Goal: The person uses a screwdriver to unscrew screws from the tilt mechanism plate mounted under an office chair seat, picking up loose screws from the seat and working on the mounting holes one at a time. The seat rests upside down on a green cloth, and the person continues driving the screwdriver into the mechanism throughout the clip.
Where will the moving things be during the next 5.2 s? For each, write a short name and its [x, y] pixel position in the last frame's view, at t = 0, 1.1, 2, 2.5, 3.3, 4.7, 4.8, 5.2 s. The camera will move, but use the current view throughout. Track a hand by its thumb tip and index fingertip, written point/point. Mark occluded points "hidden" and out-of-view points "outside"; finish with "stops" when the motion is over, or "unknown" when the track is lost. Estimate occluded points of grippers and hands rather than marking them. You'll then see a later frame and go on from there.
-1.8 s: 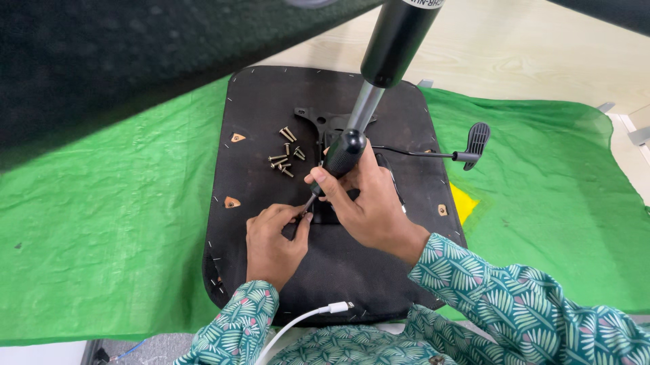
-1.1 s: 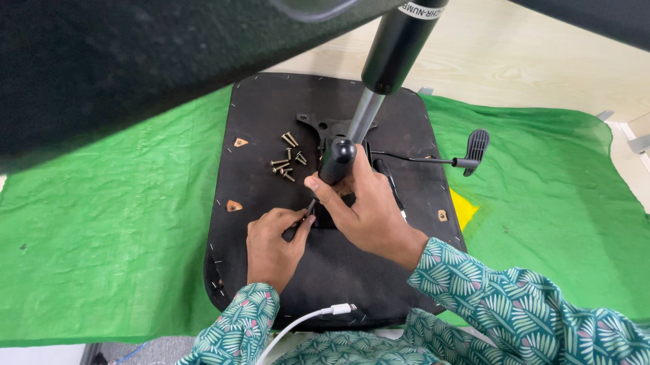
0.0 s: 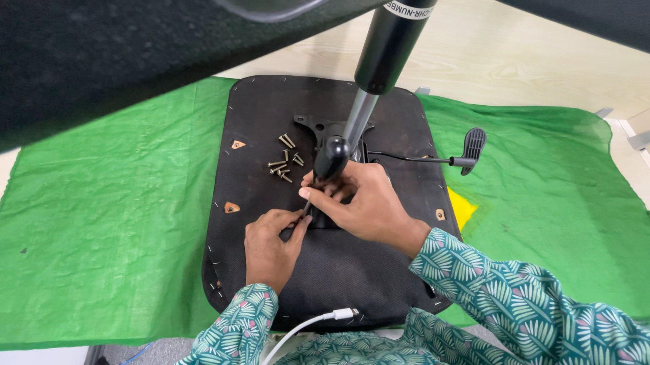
black-handled screwdriver with bright shaft: [322, 175] [317, 177] [316, 178] [309, 189] [293, 235] [285, 225] stops
left hand: [308, 220]/[302, 213] [308, 221]/[300, 214] [307, 222]/[300, 217] [275, 218]/[278, 193] [270, 200]/[246, 203] [274, 173]/[276, 173] [273, 175]/[274, 175] [273, 170]/[270, 167]
right hand: [308, 194]/[309, 184] [299, 191]/[317, 184] [296, 196]/[316, 186] [296, 206]/[307, 200] [297, 265]/[287, 229] [296, 248]/[280, 230] [294, 247]/[278, 229] [295, 234]/[290, 217]

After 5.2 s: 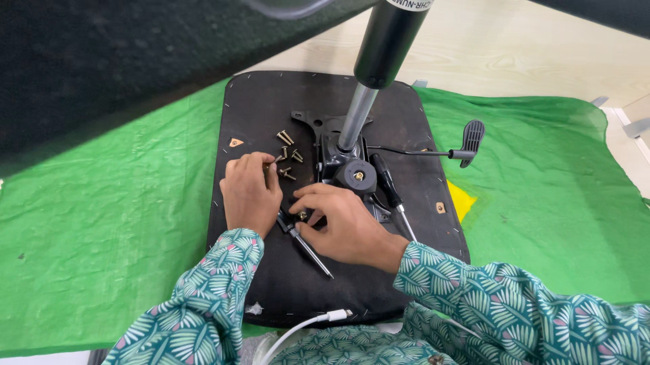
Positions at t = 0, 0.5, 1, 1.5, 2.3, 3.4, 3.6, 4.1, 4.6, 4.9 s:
brass-coloured screw: [268, 165] [310, 211] [355, 207] [390, 205] [396, 217] [398, 211] stops
left hand: [274, 166]/[271, 163] [314, 210]/[307, 204] [347, 218]/[347, 216] [358, 224]/[358, 213] [391, 227]/[386, 219] [396, 218]/[384, 217] [395, 216]/[384, 216] [393, 221]/[387, 214] [393, 218]/[389, 216] [396, 224]/[388, 210]
right hand: [300, 228]/[294, 212] [318, 226]/[311, 203] [352, 223]/[343, 215] [394, 201]/[386, 200] [400, 209]/[392, 210] stops

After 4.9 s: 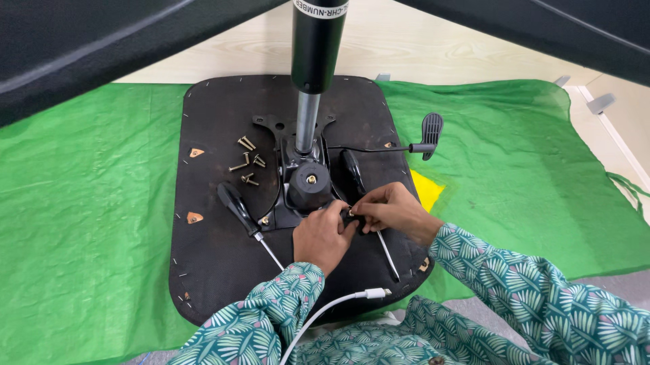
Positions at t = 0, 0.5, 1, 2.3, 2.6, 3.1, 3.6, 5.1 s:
black-handled screwdriver with darker shaft: [363, 193] [364, 193] [378, 169] [404, 163] [400, 165] [398, 162] [398, 162] [384, 199]
right hand: [356, 209]/[355, 213] [352, 197]/[372, 186] [370, 170]/[379, 158] [409, 163]/[409, 135] [403, 166]/[404, 137] [387, 170]/[387, 156] [366, 162]/[386, 160] [361, 215]/[368, 219]

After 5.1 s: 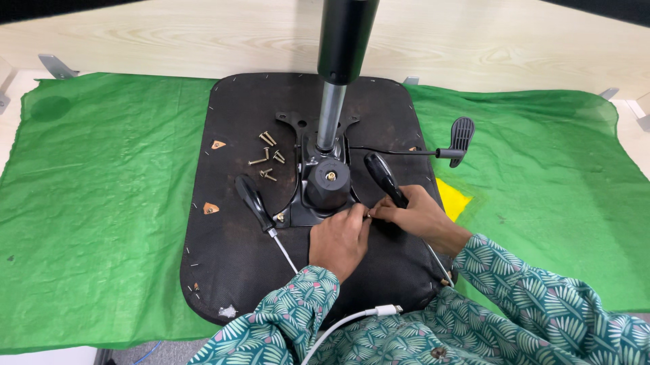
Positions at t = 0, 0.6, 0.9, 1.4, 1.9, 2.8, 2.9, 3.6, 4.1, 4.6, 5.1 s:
black-handled screwdriver with darker shaft: [400, 200] [402, 200] [403, 198] [399, 180] [435, 149] [425, 151] [420, 154] [402, 156] [414, 169] [412, 157] [412, 160]
right hand: [375, 214]/[382, 219] [375, 216]/[393, 212] [376, 216]/[397, 209] [390, 174]/[387, 185] [430, 141]/[424, 141] [414, 155]/[406, 151] [407, 158]/[406, 154] [400, 162]/[389, 150] [386, 166]/[409, 156] [401, 162]/[392, 154] [387, 160]/[395, 150]

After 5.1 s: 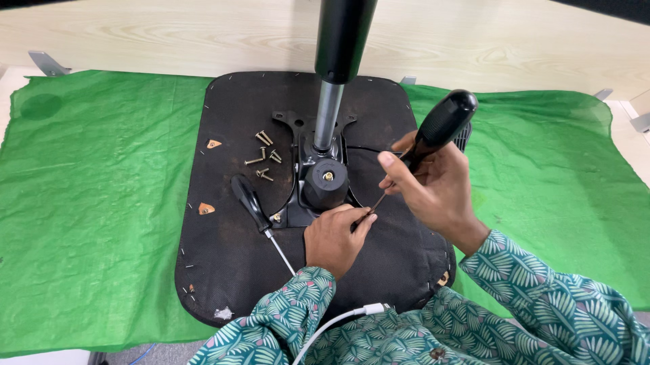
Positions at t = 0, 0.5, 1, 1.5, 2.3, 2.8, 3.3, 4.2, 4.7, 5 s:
black-handled screwdriver with darker shaft: [412, 159] [411, 162] [411, 170] [410, 167] [411, 165] [408, 157] [415, 162] [399, 202] stops
right hand: [388, 159]/[395, 149] [391, 166]/[399, 154] [408, 170]/[392, 157] [381, 171]/[397, 164] [384, 165]/[402, 156] [400, 169]/[393, 151] [390, 164]/[407, 156] [378, 209]/[385, 215] stops

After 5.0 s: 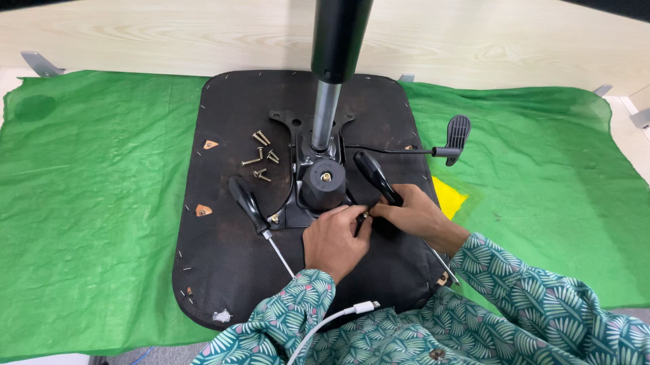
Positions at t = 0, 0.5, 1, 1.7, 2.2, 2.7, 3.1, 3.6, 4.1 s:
black-handled screwdriver with darker shaft: [394, 199] [393, 194] [393, 194] [392, 191] [379, 171] [310, 152] [293, 156] [277, 159] [267, 152]
left hand: [369, 221]/[365, 212] [370, 219]/[369, 212] [368, 219]/[369, 214] [375, 227]/[364, 216] [332, 225]/[315, 237] [272, 219]/[263, 207] [272, 214]/[267, 208] stops
right hand: [375, 210]/[385, 213] [384, 196]/[377, 207] [385, 196]/[378, 209] [390, 189]/[382, 202] [375, 170]/[364, 173] [298, 154]/[294, 142] [287, 155]/[280, 136] [272, 163]/[261, 140] [255, 165]/[254, 153]

